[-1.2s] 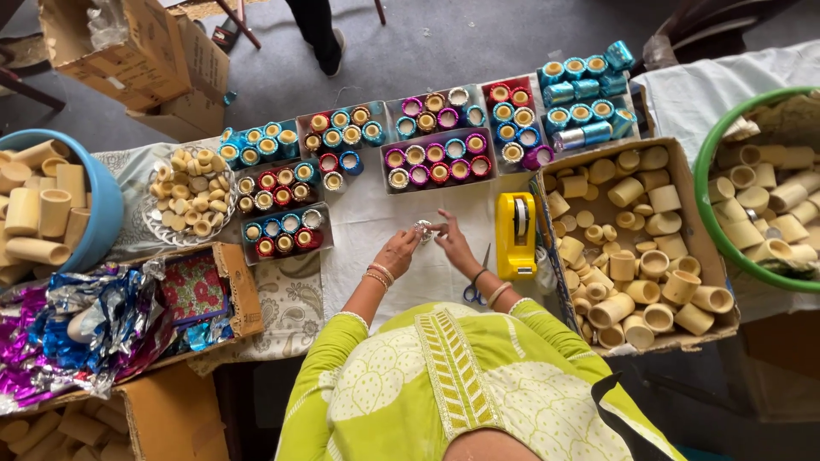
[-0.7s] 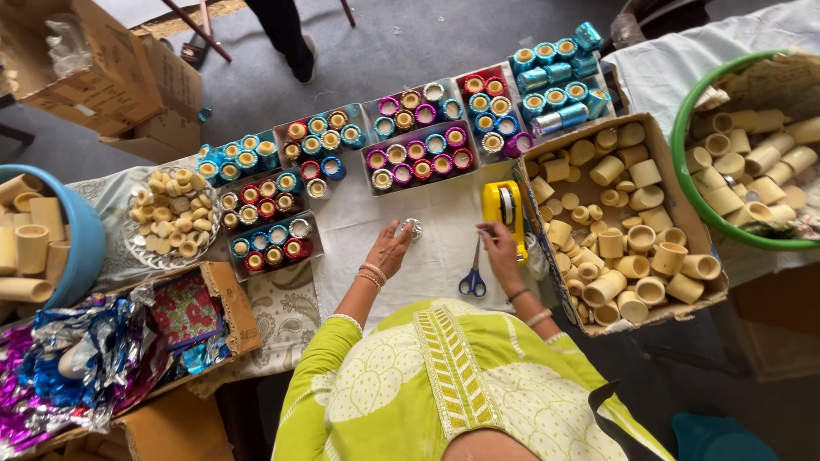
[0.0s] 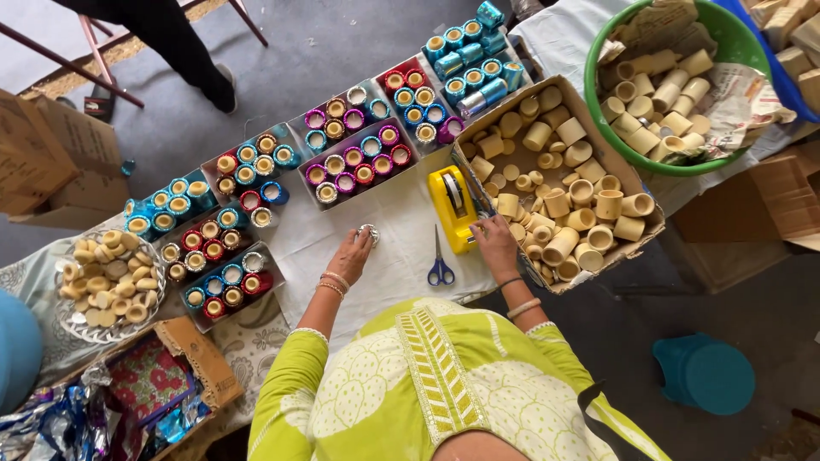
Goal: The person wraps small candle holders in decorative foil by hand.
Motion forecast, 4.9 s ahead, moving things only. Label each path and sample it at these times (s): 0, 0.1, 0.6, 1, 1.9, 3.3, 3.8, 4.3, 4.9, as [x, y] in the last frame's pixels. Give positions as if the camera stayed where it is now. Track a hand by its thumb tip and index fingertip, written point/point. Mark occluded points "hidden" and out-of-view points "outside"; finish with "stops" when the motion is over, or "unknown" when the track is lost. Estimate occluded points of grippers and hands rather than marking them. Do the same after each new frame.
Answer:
small piece of clear tape: hidden hidden [474, 233] [477, 241] [480, 244] [482, 241] [481, 243] [483, 250] [429, 238]
right hand: [471, 228]/[476, 226] [468, 229]/[475, 229] [476, 233]/[474, 229] [477, 240]/[484, 237] [478, 245]/[478, 246] [480, 243]/[479, 245] [478, 243]/[478, 246] [474, 256]/[478, 253] [424, 247]/[426, 248]

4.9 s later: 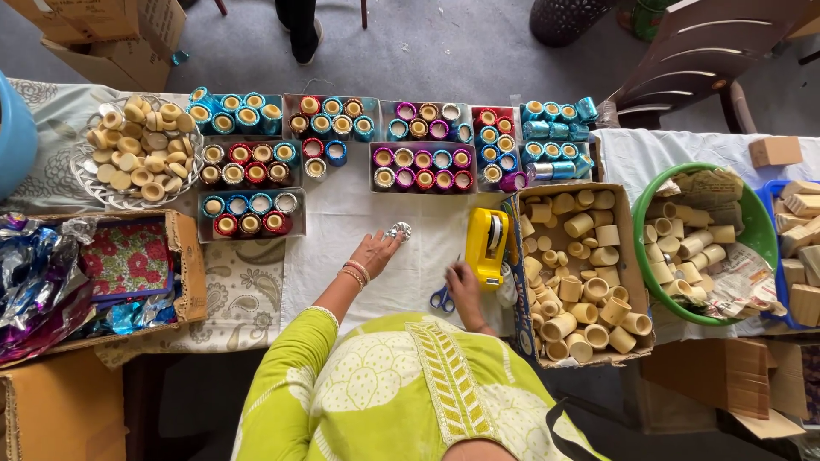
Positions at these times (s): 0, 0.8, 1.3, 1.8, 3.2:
small piece of clear tape: [455, 262] [402, 226] hidden hidden hidden
left hand: [383, 248]/[401, 232] [385, 250]/[399, 232] [383, 250]/[396, 235] [381, 252]/[396, 224] [457, 112]/[459, 109]
right hand: [447, 268]/[448, 269] [402, 227]/[404, 225] [401, 227]/[414, 217] [402, 226]/[407, 223] [425, 256]/[423, 248]

